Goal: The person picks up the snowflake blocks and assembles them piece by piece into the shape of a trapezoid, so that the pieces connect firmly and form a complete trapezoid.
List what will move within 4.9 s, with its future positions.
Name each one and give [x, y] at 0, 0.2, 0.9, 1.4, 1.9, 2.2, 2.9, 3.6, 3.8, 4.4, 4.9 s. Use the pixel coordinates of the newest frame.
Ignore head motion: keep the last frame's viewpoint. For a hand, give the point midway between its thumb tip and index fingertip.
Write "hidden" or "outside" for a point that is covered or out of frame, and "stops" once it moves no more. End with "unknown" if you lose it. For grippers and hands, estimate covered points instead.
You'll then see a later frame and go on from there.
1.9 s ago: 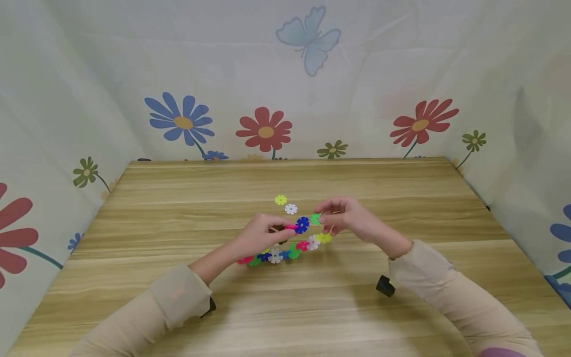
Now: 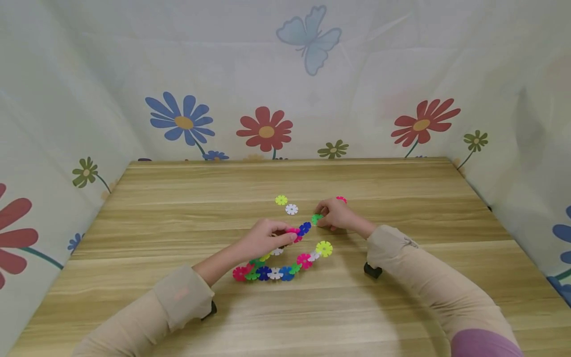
multicolored snowflake block chain: [282, 257] [282, 257] [282, 257] [281, 257] [281, 257] [280, 256] [280, 257] [281, 262] [286, 268] [286, 262] [285, 253]
green snowflake block: [317, 219] [317, 219] [320, 218] [321, 210] [318, 215] [313, 216] [310, 221] [307, 222] [304, 221] [301, 214] [294, 204]
left hand: [288, 238] [289, 239] [294, 232] [294, 229] [295, 229] [295, 228] [296, 231] [297, 231] [298, 230] [297, 215] [291, 205]
right hand: [310, 218] [310, 219] [316, 216] [317, 207] [312, 212] [308, 213] [305, 218] [302, 219] [299, 217] [298, 209] [315, 195]

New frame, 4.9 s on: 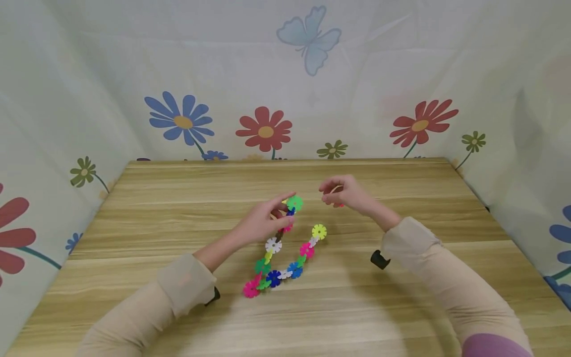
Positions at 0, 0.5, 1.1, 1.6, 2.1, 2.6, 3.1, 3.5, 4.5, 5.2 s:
green snowflake block: [294, 203] [286, 198] [280, 198] [274, 200] [267, 202] [265, 204] [265, 204] [267, 203] [274, 204] [274, 205]
pink snowflake block: [338, 204] [338, 204] [338, 204] [338, 201] [342, 201] [335, 198] [325, 201] [315, 203] [291, 210] [286, 211]
left hand: [291, 205] [283, 199] [277, 199] [272, 200] [266, 202] [266, 203] [266, 204] [268, 203] [274, 204] [273, 204]
right hand: [314, 195] [334, 193] [337, 197] [333, 201] [336, 201] [330, 198] [320, 199] [311, 201] [288, 209] [283, 212]

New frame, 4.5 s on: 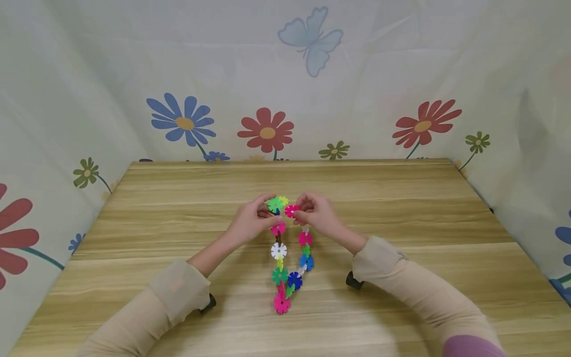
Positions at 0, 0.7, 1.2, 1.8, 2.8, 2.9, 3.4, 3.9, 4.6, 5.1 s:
multicolored snowflake block chain: [290, 257] [291, 258] [293, 259] [296, 260] [292, 262] [291, 262] [282, 261] [279, 261] [279, 260] [283, 258]
green snowflake block: [275, 205] [276, 206] [274, 208] [274, 208] [265, 212] [264, 212] [257, 211] stops
pink snowflake block: [292, 211] [286, 212] [285, 213] [285, 212] [276, 217] [275, 217] [269, 216] stops
white snowflake block: [292, 210] [292, 210] [292, 210] [292, 210] [292, 210] [292, 210] [292, 210] [292, 210] [302, 210] [300, 200]
left hand: [275, 206] [274, 205] [274, 207] [276, 209] [272, 211] [271, 210] [265, 209] stops
right hand: [290, 210] [285, 214] [281, 216] [281, 215] [286, 206] [288, 204] [288, 205] [287, 209] [298, 208] [297, 200]

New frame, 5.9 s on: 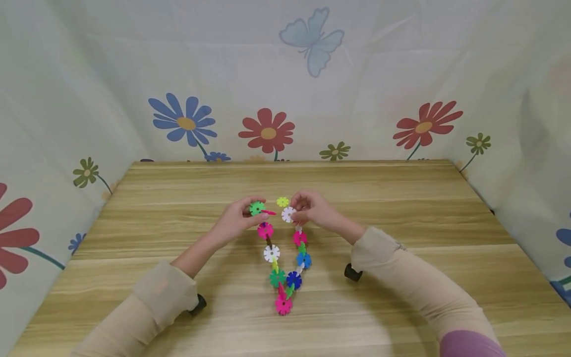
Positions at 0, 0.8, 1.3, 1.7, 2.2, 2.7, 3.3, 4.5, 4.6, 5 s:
green snowflake block: [257, 208] [260, 209] [260, 209] [257, 208] [257, 213] [255, 218] [242, 217] stops
pink snowflake block: [269, 212] [272, 213] [271, 214] [269, 213] [269, 217] [267, 220] [254, 217] [249, 216] stops
white snowflake block: [288, 214] [283, 215] [283, 215] [279, 216] [280, 218] [276, 221] [264, 219] stops
left hand: [264, 207] [266, 208] [265, 205] [263, 205] [265, 212] [270, 218] [258, 216] [253, 216] stops
right hand: [286, 212] [281, 212] [280, 213] [278, 213] [278, 215] [273, 218] [276, 207] [275, 200] [276, 201] [280, 203]

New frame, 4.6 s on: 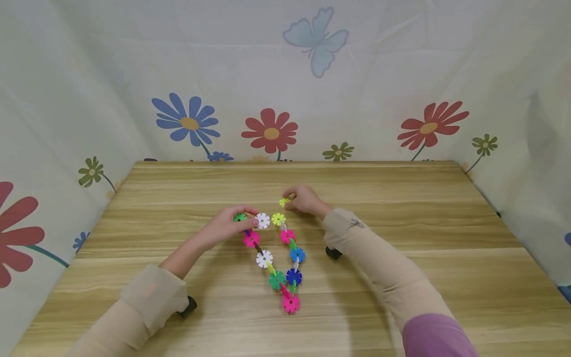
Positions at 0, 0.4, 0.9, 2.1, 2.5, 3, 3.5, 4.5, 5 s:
multicolored snowflake block chain: [278, 260] [278, 260] [278, 260] [281, 260] [282, 262] [283, 263] [284, 267] [288, 267] [295, 265]
green snowflake block: [240, 218] [240, 217] [241, 217] [243, 219] [244, 219] [246, 220] [248, 222] [251, 224] [251, 246]
white snowflake block: [262, 220] [262, 220] [263, 220] [266, 221] [267, 221] [269, 223] [270, 225] [275, 226] [272, 233]
yellow snowflake block: [285, 202] [288, 204] [300, 208] [287, 217] [283, 219] [282, 220] [282, 222] [286, 224] [280, 227]
left hand: [256, 217] [255, 217] [256, 217] [258, 215] [259, 215] [261, 217] [263, 219] [268, 221] [273, 226]
right hand: [278, 201] [283, 204] [293, 208] [283, 215] [280, 218] [279, 220] [280, 224] [283, 223] [278, 225]

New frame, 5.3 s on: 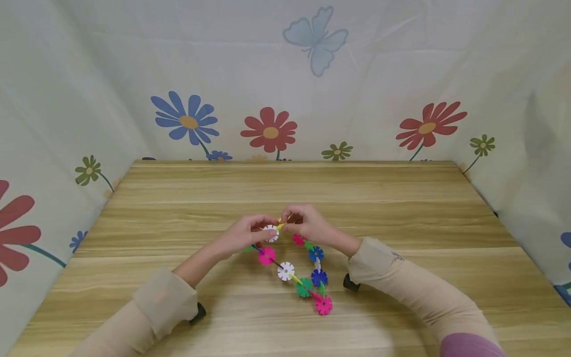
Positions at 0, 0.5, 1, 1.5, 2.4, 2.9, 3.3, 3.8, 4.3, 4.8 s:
right hand: [277, 226] [286, 215] [286, 213] [282, 216] [283, 214] [286, 214] [286, 218] [286, 221] [284, 221] [289, 217]

